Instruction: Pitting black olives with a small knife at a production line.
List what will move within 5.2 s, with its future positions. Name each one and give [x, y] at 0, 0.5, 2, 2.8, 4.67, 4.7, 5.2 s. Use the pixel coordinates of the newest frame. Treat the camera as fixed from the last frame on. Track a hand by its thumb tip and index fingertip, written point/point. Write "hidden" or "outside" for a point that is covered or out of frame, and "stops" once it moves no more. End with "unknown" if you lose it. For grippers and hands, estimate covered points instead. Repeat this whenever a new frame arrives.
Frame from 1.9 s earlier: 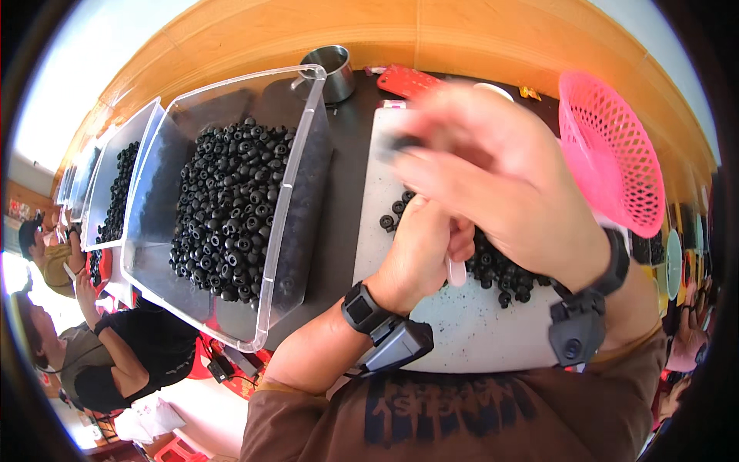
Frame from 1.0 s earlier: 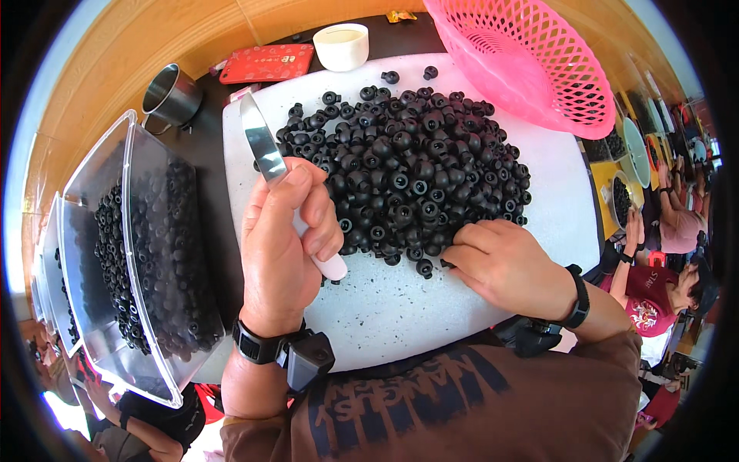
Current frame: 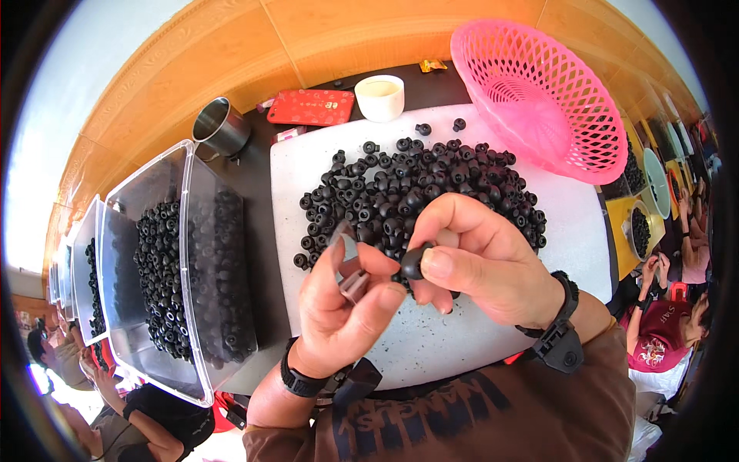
small knife with pale pink handle: [349, 268] [348, 277] [346, 264] [371, 265] [351, 235] [351, 235] [358, 242]
black olive-like piece: [415, 262] [410, 273] [427, 279] [419, 288] hidden hidden hidden
left hand: [392, 295]/[370, 226] [385, 281]/[384, 272] [371, 273]/[382, 275] [398, 293]/[397, 290] [375, 242]/[385, 230] [375, 242]/[386, 231] [383, 257]/[393, 246]
right hand: [435, 257]/[421, 252] [423, 286]/[408, 258] [433, 301]/[426, 269] [421, 304]/[414, 275] [461, 314]/[463, 305] [462, 315]/[464, 305] [456, 323]/[457, 311]

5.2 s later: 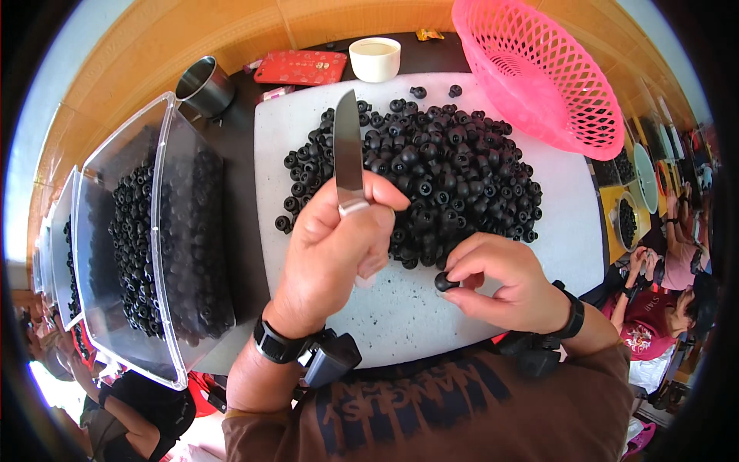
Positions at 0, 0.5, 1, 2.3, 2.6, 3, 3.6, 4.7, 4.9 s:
small knife with pale pink handle: [351, 196] [341, 231] [404, 273] [423, 223] [375, 196] [375, 223] [363, 198] [343, 184] [340, 183]
black olive-like piece: [446, 281] [417, 250] [436, 228] [444, 270] [442, 246] [437, 254] [392, 202] hidden hidden
left hand: [379, 214]/[390, 201] [402, 268]/[399, 234] [406, 249]/[407, 232] [393, 224]/[393, 208] [384, 228]/[380, 211] [402, 253]/[404, 254] [386, 190]/[397, 207] [369, 181]/[378, 191] [364, 179]/[374, 190]
right hand: [453, 293]/[455, 280] [426, 270]/[422, 230] [448, 244]/[435, 206] [448, 316]/[440, 273] [450, 269]/[439, 234] [441, 274]/[432, 240] [400, 222]/[398, 190] [462, 303]/[462, 293] [456, 296]/[456, 284]

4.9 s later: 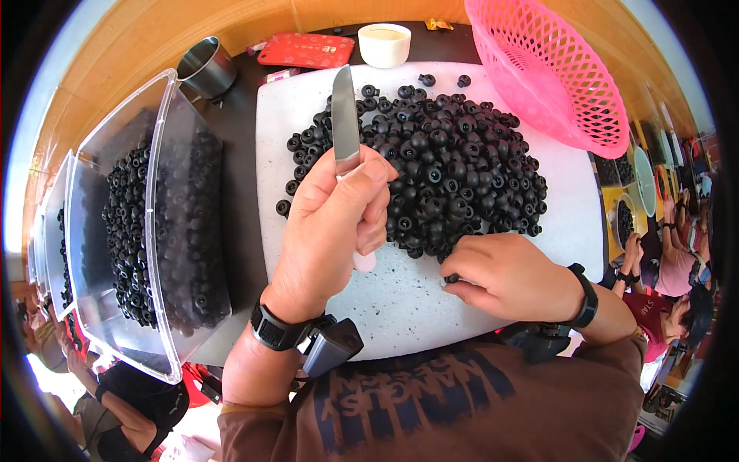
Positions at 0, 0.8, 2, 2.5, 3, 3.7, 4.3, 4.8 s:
small knife with pale pink handle: [348, 165] [336, 207] [415, 246] [425, 265] [348, 207] [384, 185] [366, 277] [191, 165]
black olive-like piece: [451, 278] [429, 215] [454, 210] [462, 229] [463, 237] [446, 221] hidden hidden
left hand: [374, 162]/[383, 173] [397, 230]/[393, 211] [420, 228]/[414, 207] [406, 232]/[412, 195] [388, 218]/[392, 205] [411, 182]/[413, 222] [362, 154]/[380, 166] [210, 136]/[228, 139]
right hand: [460, 287]/[461, 274] [443, 227]/[421, 189] [470, 228]/[462, 203] [475, 257]/[461, 211] [470, 259]/[456, 220] [453, 241]/[451, 208] [166, 247]/[126, 206] [310, 182]/[308, 171]

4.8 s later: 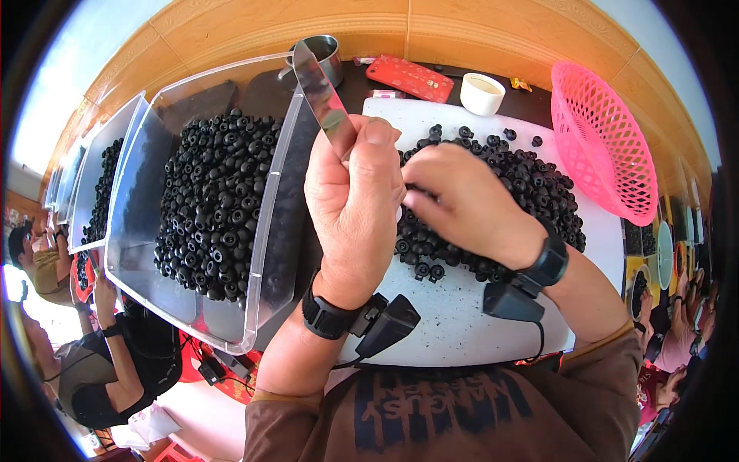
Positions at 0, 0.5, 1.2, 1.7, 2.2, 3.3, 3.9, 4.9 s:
small knife with pale pink handle: [344, 148] [360, 157] [396, 171] [462, 216] [457, 224] [489, 261] [461, 202] hidden
black olive-like piece: hidden hidden [480, 217] [505, 218] [505, 222] [518, 236] [531, 267] [420, 202]
left hand: [375, 130]/[387, 139] [394, 138]/[395, 144] [428, 153]/[434, 168] [497, 238]/[484, 227] [490, 234]/[482, 221] [486, 246]/[491, 226] [466, 216]/[477, 196] [471, 197]/[478, 217]
right hand: [413, 197]/[413, 187] [381, 217]/[381, 215] [485, 232]/[482, 195] [522, 233]/[519, 201] [517, 246]/[502, 204] [518, 255]/[518, 225] [526, 287]/[530, 256] [430, 239]/[424, 195]

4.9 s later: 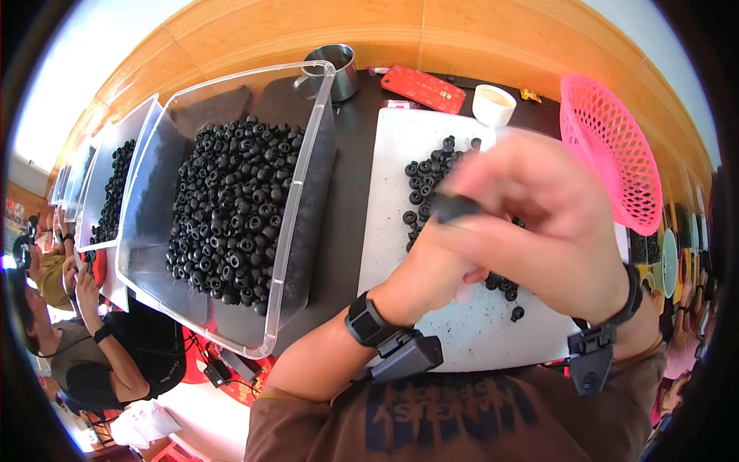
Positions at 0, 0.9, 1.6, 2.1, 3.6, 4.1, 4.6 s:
small knife with pale pink handle: hidden [469, 199] [484, 226] [486, 227] [503, 260] [513, 269] [515, 273]
black olive-like piece: [517, 313] [511, 319] [541, 238] [523, 244] [531, 245] [534, 250] [534, 256]
left hand: [493, 206]/[498, 225] [485, 197]/[488, 212] [509, 250]/[506, 239] [511, 250]/[506, 245] [505, 262]/[511, 253] [505, 260]/[511, 252] [509, 265]/[512, 256]
right hand: [461, 243]/[458, 202] [520, 332]/[525, 320] [569, 242]/[549, 222] [542, 259]/[533, 233] [536, 259]/[532, 217] [535, 266]/[539, 230] [532, 272]/[543, 246]

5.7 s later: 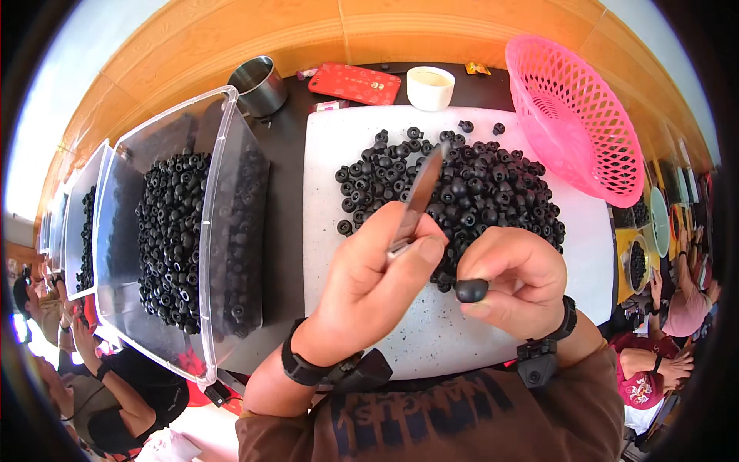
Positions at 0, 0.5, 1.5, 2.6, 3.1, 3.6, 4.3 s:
small knife with pale pink handle: [403, 237] [422, 257] hidden [330, 179] [393, 232] [392, 236] [395, 246]
black olive-like piece: [471, 290] [470, 284] [141, 256] hidden hidden hidden hidden
black olive-like piece: hidden hidden hidden [386, 287] [447, 234] [448, 251] [452, 253]
left hand: [428, 246]/[430, 239] [451, 276]/[446, 280] [419, 215]/[427, 213] [354, 173]/[359, 179] [432, 245]/[421, 242] [417, 253]/[419, 255] [434, 276]/[422, 253]
right hand: [467, 310]/[472, 282] [462, 303]/[467, 275] [185, 270]/[155, 199] [397, 297]/[394, 286] [462, 249]/[452, 219] [467, 267]/[450, 238] [465, 271]/[457, 246]

